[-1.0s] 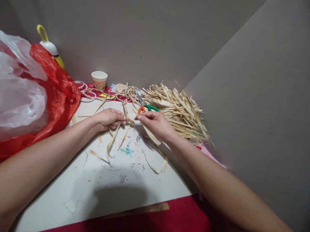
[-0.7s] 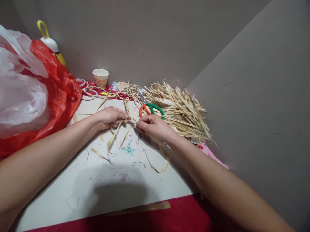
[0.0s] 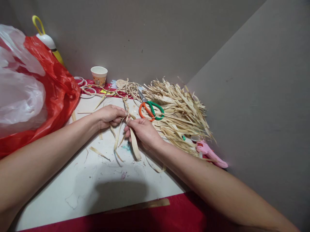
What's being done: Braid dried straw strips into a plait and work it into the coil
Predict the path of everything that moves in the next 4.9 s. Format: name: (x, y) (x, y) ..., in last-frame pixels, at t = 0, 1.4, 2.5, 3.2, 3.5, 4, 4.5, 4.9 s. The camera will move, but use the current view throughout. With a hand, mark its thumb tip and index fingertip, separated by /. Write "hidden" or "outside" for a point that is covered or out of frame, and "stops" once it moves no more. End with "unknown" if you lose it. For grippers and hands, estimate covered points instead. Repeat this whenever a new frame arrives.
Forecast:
wide dried straw strip: (135, 143) (126, 145) hidden (128, 146) (127, 144) hidden hidden hidden
left hand: (128, 116)/(127, 117) (128, 117)/(128, 120) (128, 121)/(127, 122) (127, 109)/(126, 112) (132, 116)/(132, 118) (128, 120)/(127, 121) stops
right hand: (127, 122)/(125, 130) (126, 115)/(132, 121) (129, 114)/(133, 118) (130, 117)/(133, 118) (130, 117)/(133, 118) (129, 117)/(133, 122) (131, 118)/(134, 123) (133, 117)/(135, 123)

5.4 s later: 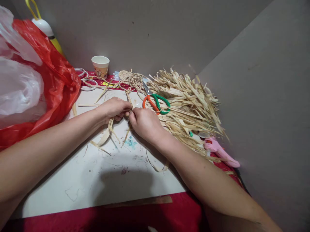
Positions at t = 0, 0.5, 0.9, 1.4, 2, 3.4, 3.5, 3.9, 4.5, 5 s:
long narrow straw strip: hidden hidden hidden hidden hidden hidden hidden hidden (205, 100) (224, 96)
right hand: (130, 113)/(132, 119) (129, 115)/(136, 124) (133, 111)/(133, 114) (152, 119)/(153, 119) (108, 144)/(99, 140) (188, 89)/(190, 90) (187, 94)/(188, 95) (182, 108)/(180, 108) (204, 84)/(204, 84) (203, 100)/(204, 93)

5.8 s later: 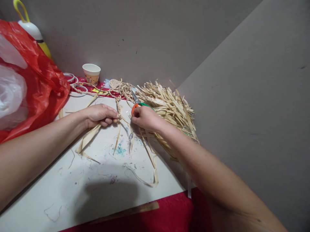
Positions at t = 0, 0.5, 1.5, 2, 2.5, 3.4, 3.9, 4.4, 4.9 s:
long narrow straw strip: (146, 146) (154, 145) (139, 155) (139, 153) (138, 153) (139, 154) (138, 153) (139, 153) (137, 158)
right hand: (135, 119)/(135, 120) (127, 122)/(129, 122) (122, 123)/(124, 119) (121, 120)/(125, 120) (128, 124)/(126, 119) (123, 121)/(124, 119) (120, 120)/(124, 119) (121, 122)/(123, 124) (119, 123)/(124, 127)

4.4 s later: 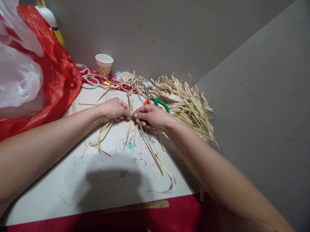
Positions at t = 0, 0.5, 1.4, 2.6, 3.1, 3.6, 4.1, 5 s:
braided straw plait: (131, 106) (132, 108) (133, 108) (138, 105) (135, 107) (139, 102) stops
long narrow straw strip: (151, 150) (149, 154) (143, 156) (130, 149) (131, 161) (139, 153) (142, 148) (139, 147)
left hand: (132, 116)/(130, 116) (133, 118)/(131, 118) (131, 117)/(130, 118) (135, 117)/(135, 121) unknown
right hand: (133, 116)/(135, 118) (131, 117)/(136, 122) (130, 115)/(136, 119) (136, 113)/(140, 115) (135, 114)/(141, 117) (139, 110)/(143, 113) (137, 110)/(138, 113) (137, 110)/(141, 114)

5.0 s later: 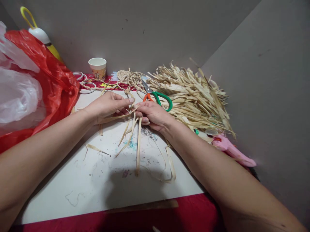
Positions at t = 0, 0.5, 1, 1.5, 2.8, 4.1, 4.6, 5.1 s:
long narrow straw strip: (139, 146) (138, 145) (138, 144) (136, 145) (134, 147) (134, 147) (134, 148) (132, 148)
left hand: (136, 105)/(129, 110) (124, 101)/(125, 100) (132, 108)/(132, 107) (132, 110)/(127, 111) (130, 112)/(130, 111) (132, 114)/(131, 113) (132, 111)/(130, 112) (133, 111)/(129, 112)

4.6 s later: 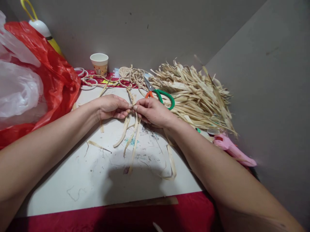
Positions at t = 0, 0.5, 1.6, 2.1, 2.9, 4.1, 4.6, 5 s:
long narrow straw strip: (135, 145) (133, 145) (142, 150) (133, 150) (121, 145) (119, 148) (121, 148) hidden
left hand: (134, 109)/(132, 109) (135, 108)/(130, 109) (135, 109)/(132, 109) (133, 109)/(130, 109) (133, 108)/(128, 106) (131, 108)/(134, 110) (132, 113)/(138, 109) unknown
right hand: (131, 109)/(137, 113) (133, 110)/(135, 111) (136, 110)/(135, 115) (134, 114)/(129, 117) (130, 105)/(137, 112) (129, 107)/(134, 114) (130, 110)/(139, 113) (133, 111)/(140, 114)

